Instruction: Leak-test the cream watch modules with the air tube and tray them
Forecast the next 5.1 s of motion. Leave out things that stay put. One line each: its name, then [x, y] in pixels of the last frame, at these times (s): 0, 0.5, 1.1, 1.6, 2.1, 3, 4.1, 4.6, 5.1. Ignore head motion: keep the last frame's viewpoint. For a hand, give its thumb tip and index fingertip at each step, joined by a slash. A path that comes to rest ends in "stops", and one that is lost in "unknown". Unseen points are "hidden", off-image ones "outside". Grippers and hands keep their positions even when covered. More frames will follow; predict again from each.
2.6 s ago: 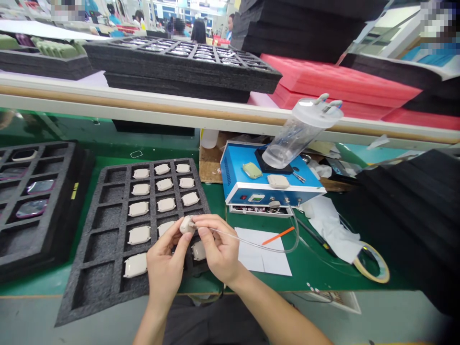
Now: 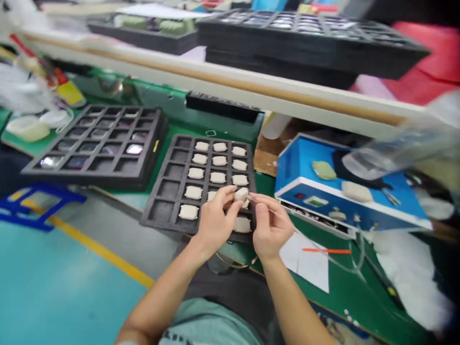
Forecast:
cream watch module: [241, 195] [162, 216] [158, 210] stops
cream watch module: [86, 147] [86, 147] [85, 162] [198, 186] [230, 197] stops
clear air tube: [320, 251] [297, 241] [276, 221] [309, 236] [308, 234] stops
left hand: [233, 201]/[234, 188] [151, 220]/[166, 206] [84, 160]/[88, 155] [189, 188]/[191, 176] [236, 205]/[227, 191] [238, 204]/[231, 194] [239, 205]/[232, 194] [239, 205]/[234, 195] [238, 202]/[231, 192]

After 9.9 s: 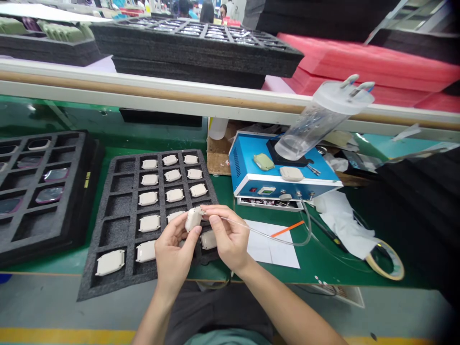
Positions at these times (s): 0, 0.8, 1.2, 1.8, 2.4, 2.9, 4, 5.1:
cream watch module: [193, 218] [195, 219] [193, 219] [193, 219] [193, 219] [193, 219] [158, 221] [121, 232]
clear air tube: [275, 239] [275, 239] [274, 238] [275, 238] [275, 238] [275, 237] [281, 255] [252, 231]
left hand: [200, 225]/[191, 214] [201, 226]/[192, 214] [201, 224]/[191, 214] [201, 225]/[191, 214] [201, 224]/[191, 214] [201, 225]/[191, 214] [146, 233]/[148, 214] outside/[1, 194]
right hand: [213, 217]/[205, 215] [212, 218]/[205, 216] [212, 216]/[204, 214] [212, 216]/[203, 215] [212, 215]/[203, 215] [212, 215]/[203, 214] [218, 228]/[212, 226] [207, 226]/[211, 221]

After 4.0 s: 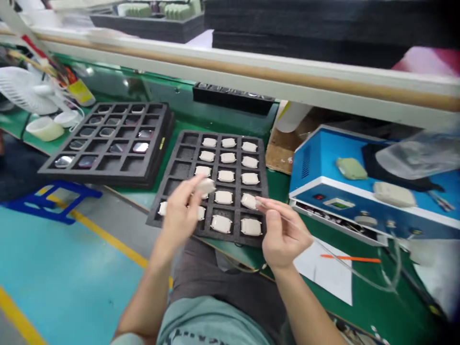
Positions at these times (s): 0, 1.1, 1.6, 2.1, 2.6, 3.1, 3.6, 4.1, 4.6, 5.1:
cream watch module: [206, 187] [174, 186] stops
cream watch module: [107, 131] [103, 134] [91, 119] [243, 190] [242, 189] [248, 193] stops
clear air tube: [341, 262] [308, 226] [333, 245] [352, 264] [339, 253] stops
left hand: [199, 192]/[203, 177] [107, 144]/[109, 135] [101, 121]/[99, 122] [244, 192]/[233, 184] [242, 194]/[232, 187] [250, 199]/[241, 191] [251, 200]/[243, 192] stops
right hand: [266, 211]/[261, 207] [256, 205]/[258, 203] [261, 203]/[259, 200] [275, 207]/[269, 203] [263, 207]/[260, 201] stops

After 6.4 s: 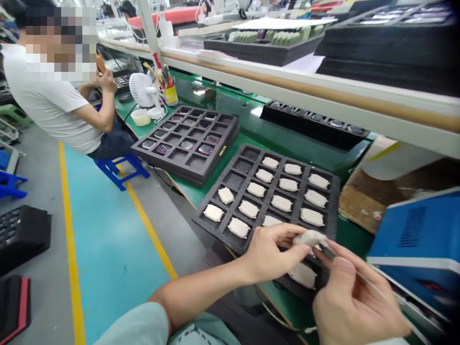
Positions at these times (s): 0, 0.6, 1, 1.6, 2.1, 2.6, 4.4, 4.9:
cream watch module: [309, 240] [307, 225] [304, 222] [303, 221] [296, 210] [235, 169] stops
cream watch module: [211, 115] [211, 115] [211, 115] [211, 115] [211, 115] [211, 115] hidden [300, 219]
clear air tube: [402, 318] outside outside outside outside outside outside outside
left hand: [313, 250]/[314, 235] [320, 237]/[314, 224] [322, 234]/[309, 219] [319, 234]/[309, 218] [288, 209]/[295, 198] [229, 162]/[238, 164] unknown
right hand: [336, 252]/[333, 247] [341, 243]/[330, 237] [347, 242]/[336, 232] [343, 241]/[338, 233] [346, 254]/[339, 247] [340, 252]/[332, 246] [382, 254]/[359, 238] [367, 256]/[353, 244]

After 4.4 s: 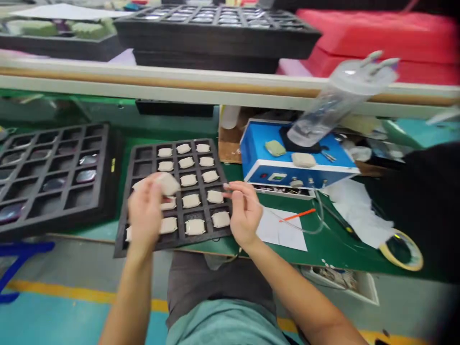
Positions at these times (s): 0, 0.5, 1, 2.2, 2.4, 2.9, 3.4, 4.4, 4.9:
cream watch module: hidden [202, 195] [210, 194] stops
clear air tube: [289, 223] [287, 220] [284, 218] stops

